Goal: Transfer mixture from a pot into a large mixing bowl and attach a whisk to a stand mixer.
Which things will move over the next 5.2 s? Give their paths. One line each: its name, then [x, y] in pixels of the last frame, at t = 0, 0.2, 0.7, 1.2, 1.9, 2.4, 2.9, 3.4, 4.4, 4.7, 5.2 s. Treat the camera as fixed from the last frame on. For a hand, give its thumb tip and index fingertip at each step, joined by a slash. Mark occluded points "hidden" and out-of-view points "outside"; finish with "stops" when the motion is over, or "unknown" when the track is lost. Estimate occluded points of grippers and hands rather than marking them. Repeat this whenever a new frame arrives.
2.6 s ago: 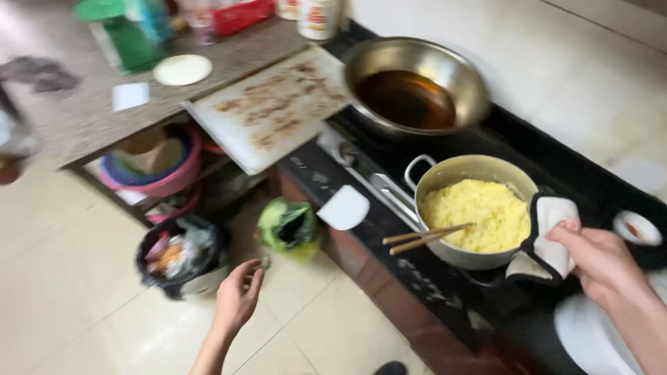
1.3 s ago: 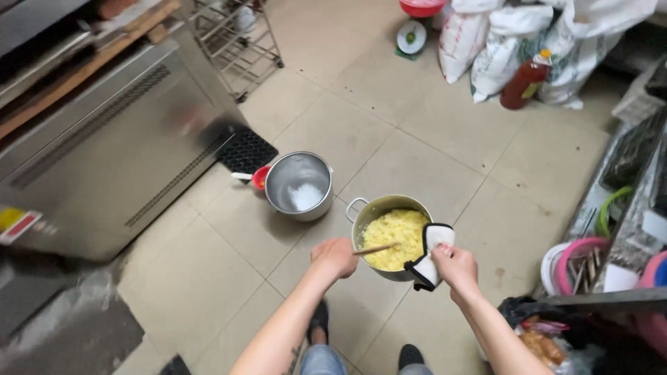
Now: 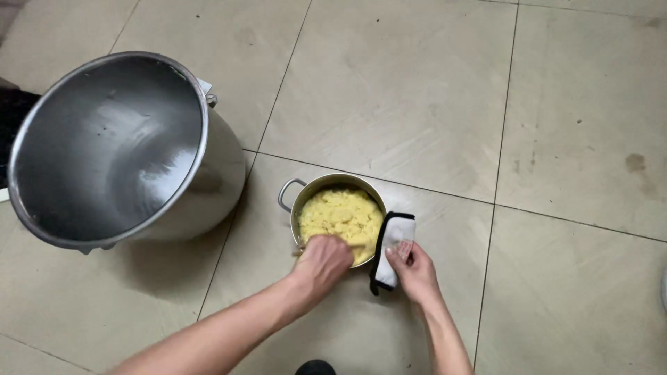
pair of wooden chopsticks: [333, 249] [296, 192] [324, 256] [279, 208] [279, 209] [322, 258] [285, 203] [317, 259] [319, 263] [321, 256] [290, 200]
white pot holder with black trim: [394, 250] [386, 253] [379, 255] [377, 255] [377, 251] [379, 252] [381, 254] [384, 253] [387, 254] [387, 250] [388, 248]
left hand: [332, 254]/[334, 260] [295, 191]/[294, 196] [330, 256]/[330, 260] [284, 209]/[282, 212] [281, 202]/[284, 207] [334, 257]/[335, 262] [286, 201]/[287, 205] [329, 257]/[328, 264] [329, 266]/[327, 269] [333, 260]/[331, 263] [294, 199]/[293, 201]
right hand: [385, 253]/[392, 255] [380, 253]/[384, 253] [374, 257]/[378, 257] [372, 255]/[377, 257] [373, 251]/[377, 256] [374, 250]/[376, 250] [375, 253]/[378, 251] [378, 255]/[382, 252] [382, 252]/[384, 250] [383, 250]/[384, 250] [381, 249]/[385, 244]

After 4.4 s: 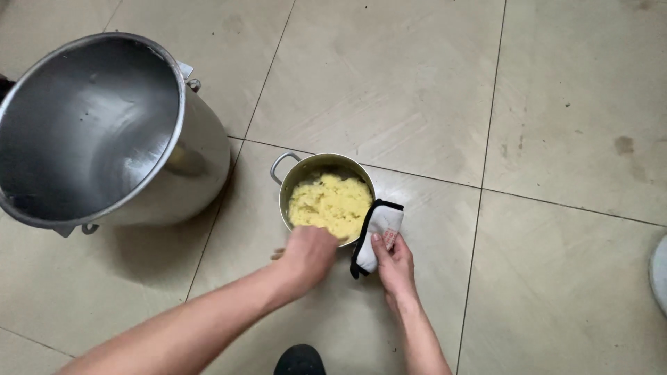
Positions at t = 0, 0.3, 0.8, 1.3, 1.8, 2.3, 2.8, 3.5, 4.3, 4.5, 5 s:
pair of wooden chopsticks: [311, 248] [313, 241] [279, 182] [313, 242] [278, 189] [320, 236] [281, 205] [278, 212] [275, 197] [283, 201] [285, 206]
left hand: [321, 250]/[318, 254] [325, 244]/[322, 247] [284, 184]/[283, 186] [324, 248]/[323, 248] [285, 188]/[286, 192] [329, 236]/[331, 241] [282, 204]/[287, 211] [278, 211]/[280, 213] [259, 201]/[254, 212] [265, 204]/[263, 216] [269, 215]/[271, 214]

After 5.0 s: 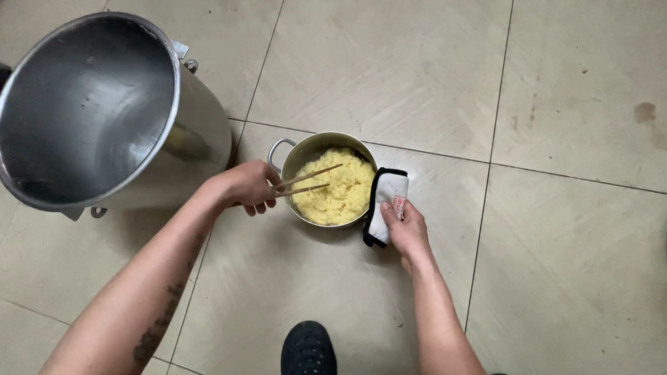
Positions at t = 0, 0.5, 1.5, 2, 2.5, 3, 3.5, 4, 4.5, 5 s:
pair of wooden chopsticks: [292, 185] [278, 191] [315, 178] [304, 212] [287, 157] [319, 198] [294, 207] [301, 163] [318, 222] [277, 169]
left hand: [275, 195]/[278, 194] [271, 190]/[268, 197] [327, 176]/[328, 180] [308, 214]/[305, 219] [292, 159]/[290, 164] [331, 192]/[333, 197] [297, 205]/[296, 209] [303, 162]/[305, 170] [330, 228]/[326, 229] [278, 169]/[278, 174]

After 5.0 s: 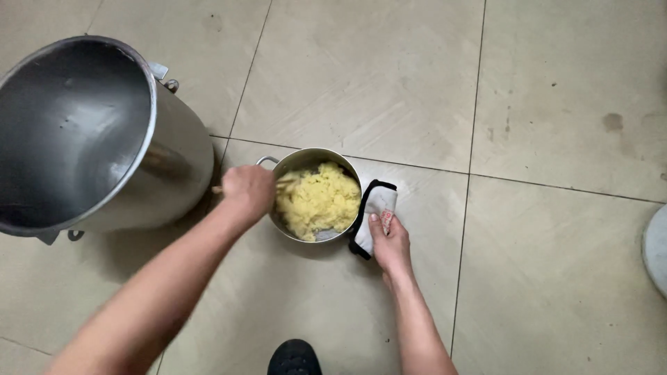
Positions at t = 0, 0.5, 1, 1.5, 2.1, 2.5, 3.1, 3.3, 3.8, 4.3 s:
pair of wooden chopsticks: [258, 185] [301, 239] [257, 188] [313, 227] [261, 184] [275, 188] [269, 215] [303, 204] [260, 161] [256, 197]
left hand: [260, 185]/[260, 190] [310, 235]/[310, 243] [261, 185]/[262, 189] [326, 224]/[326, 229] [271, 184]/[267, 186] [280, 188]/[282, 193] [265, 208]/[269, 208] [313, 199]/[314, 207] [263, 165]/[257, 168] [264, 198]/[258, 201]

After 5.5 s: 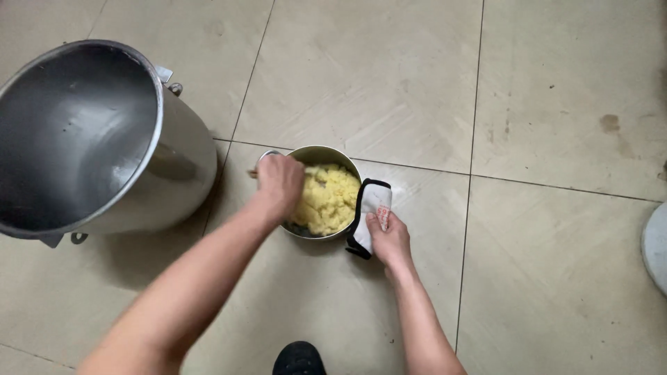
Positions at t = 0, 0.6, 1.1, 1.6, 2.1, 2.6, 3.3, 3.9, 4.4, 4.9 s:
pair of wooden chopsticks: [286, 176] [302, 231] [274, 199] [261, 195] [254, 227] [270, 82] hidden hidden hidden hidden
white pot holder with black trim: [369, 217] [368, 219] [370, 217] [370, 216] [377, 219] [562, 186] hidden hidden hidden hidden
left hand: [287, 175]/[288, 181] [312, 228]/[313, 236] [274, 193]/[276, 201] [258, 195]/[253, 191] [247, 228]/[244, 241] [177, 171]/[211, 172] unknown
right hand: [365, 217]/[369, 220] [366, 219]/[368, 222] [365, 218]/[369, 220] [365, 218]/[370, 219] [375, 220]/[377, 223] [614, 180]/[553, 182] unknown

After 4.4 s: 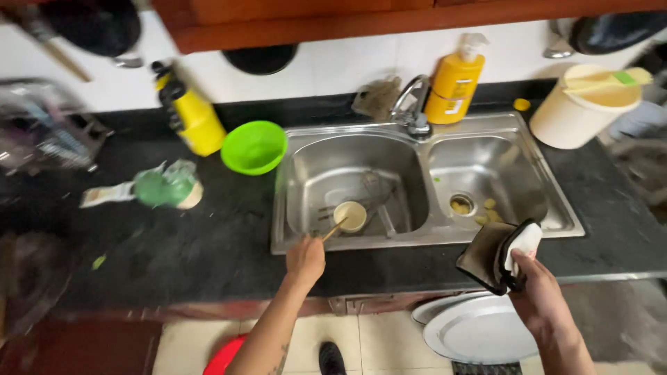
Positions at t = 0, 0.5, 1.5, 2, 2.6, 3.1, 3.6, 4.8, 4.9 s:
pair of wooden chopsticks: [328, 234] [337, 221] hidden hidden hidden hidden hidden hidden hidden
white pot holder with black trim: [500, 255] [458, 243] outside outside outside outside outside outside outside
left hand: [314, 250]/[316, 251] [321, 232]/[320, 233] outside outside outside outside outside outside outside
right hand: [520, 255]/[504, 255] [476, 242]/[467, 241] outside outside outside outside outside outside outside

